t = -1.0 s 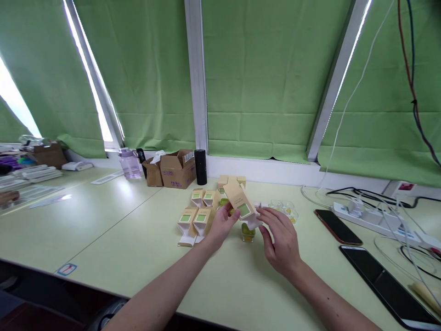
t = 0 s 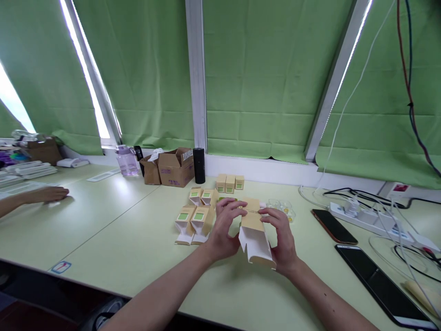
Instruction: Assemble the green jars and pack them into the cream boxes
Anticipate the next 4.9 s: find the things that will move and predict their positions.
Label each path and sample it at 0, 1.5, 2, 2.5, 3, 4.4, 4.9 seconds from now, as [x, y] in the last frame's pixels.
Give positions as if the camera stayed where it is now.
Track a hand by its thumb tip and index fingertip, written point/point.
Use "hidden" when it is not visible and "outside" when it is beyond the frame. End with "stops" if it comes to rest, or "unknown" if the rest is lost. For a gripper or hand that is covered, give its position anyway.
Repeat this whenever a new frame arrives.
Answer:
cream cardboard box with green label: [254, 234] [250, 207] [252, 208] [249, 211] [248, 212] stops
left hand: [249, 230]/[247, 217] [244, 222]/[236, 201] [246, 227]/[248, 211] [245, 219]/[245, 205] [244, 218]/[245, 206] [247, 220]/[247, 209] [247, 220]/[248, 210]
right hand: [262, 235]/[261, 220] [261, 228]/[259, 216] [264, 221]/[260, 210] [260, 223]/[256, 209] [257, 225]/[256, 209] [259, 221]/[257, 211] [259, 221]/[257, 212]

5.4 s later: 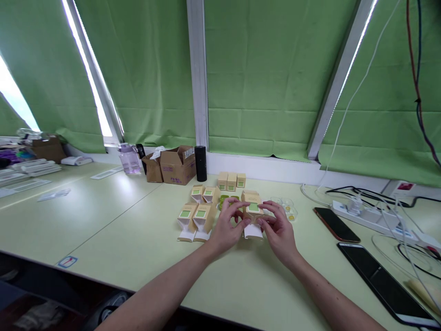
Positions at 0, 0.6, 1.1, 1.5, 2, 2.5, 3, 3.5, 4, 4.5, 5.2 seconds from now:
left hand: [248, 219]/[249, 205] [256, 234]/[250, 199] [250, 224]/[247, 201] [247, 220]/[245, 202] stops

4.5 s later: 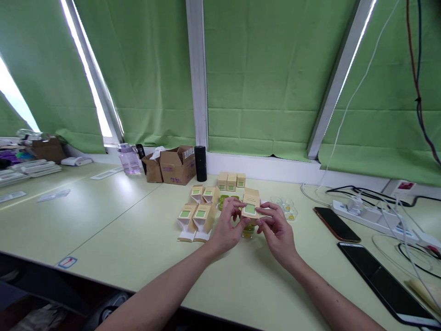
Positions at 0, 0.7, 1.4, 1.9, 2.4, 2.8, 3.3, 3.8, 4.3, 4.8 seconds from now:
cream cardboard box with green label: [251, 204] [251, 204] [249, 196] [249, 195] [245, 196] [237, 201] [245, 220] [246, 223] stops
small jar with green lid: [248, 231] [248, 231] [248, 231] [248, 231] [248, 231] [247, 228] [259, 220] stops
left hand: [249, 218]/[246, 207] [248, 217]/[246, 208] [248, 218]/[244, 202] [246, 216]/[239, 196] [245, 211]/[240, 198] [239, 211]/[233, 199] [240, 229]/[240, 214] [241, 218]/[238, 211] [242, 210]/[244, 207] [237, 212]/[242, 207]
right hand: [261, 220]/[257, 212] [261, 220]/[256, 213] [257, 222]/[255, 206] [257, 228]/[260, 203] [254, 235]/[250, 210] [253, 230]/[249, 214] [263, 226]/[260, 215] stops

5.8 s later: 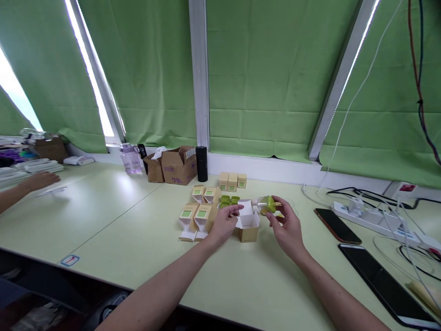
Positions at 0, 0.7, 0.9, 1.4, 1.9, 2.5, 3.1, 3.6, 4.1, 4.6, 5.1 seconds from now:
small jar with green lid: [267, 205] [259, 210] [260, 210] [256, 216] [252, 223] [251, 226] stops
left hand: [235, 221]/[243, 208] [237, 223]/[247, 209] [237, 223]/[247, 209] [237, 223]/[247, 209] [238, 223]/[246, 210] [238, 223]/[247, 210] [238, 223]/[247, 210] [238, 223]/[247, 210] [238, 218]/[247, 210] [243, 218]/[248, 211] [248, 219]/[247, 213]
right hand: [268, 212]/[271, 199] [262, 218]/[264, 205] [263, 218]/[265, 205] [261, 224]/[259, 210] [258, 231]/[253, 221] [257, 223]/[252, 225] [257, 223]/[251, 225] [258, 223]/[251, 225] [269, 215]/[261, 213] [266, 216]/[263, 211] [266, 216]/[263, 210]

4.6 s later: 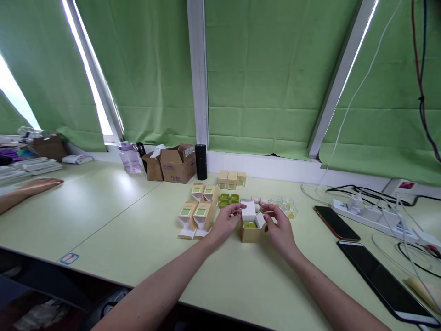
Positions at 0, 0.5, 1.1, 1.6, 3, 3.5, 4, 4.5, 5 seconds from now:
left hand: [242, 215]/[247, 208] [247, 217]/[246, 210] [247, 219]/[245, 211] [247, 219]/[244, 211] [244, 221]/[246, 219] [245, 220]/[246, 219] [245, 222]/[246, 220] [245, 227]/[246, 228] [244, 230]/[246, 231]
right hand: [265, 213]/[262, 208] [265, 214]/[262, 208] [263, 214]/[262, 208] [258, 217]/[259, 209] [257, 222]/[256, 213] [258, 220]/[257, 221] [258, 223]/[258, 223] [258, 226]/[258, 227] [259, 228]/[259, 232]

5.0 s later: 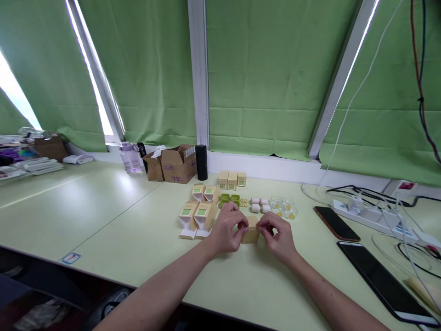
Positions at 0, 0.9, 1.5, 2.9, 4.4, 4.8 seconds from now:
cream cardboard box with green label: [251, 231] [251, 230] [250, 228] [251, 224] [252, 185] [247, 186]
left hand: [245, 230]/[247, 231] [245, 231]/[245, 236] [240, 215]/[237, 225] [235, 212]/[237, 221] [235, 216]/[238, 220] [237, 218]/[240, 222]
right hand: [260, 228]/[260, 232] [261, 230]/[260, 236] [264, 226]/[261, 220] [265, 228]/[264, 228] [257, 186]/[257, 181] [252, 186]/[251, 182]

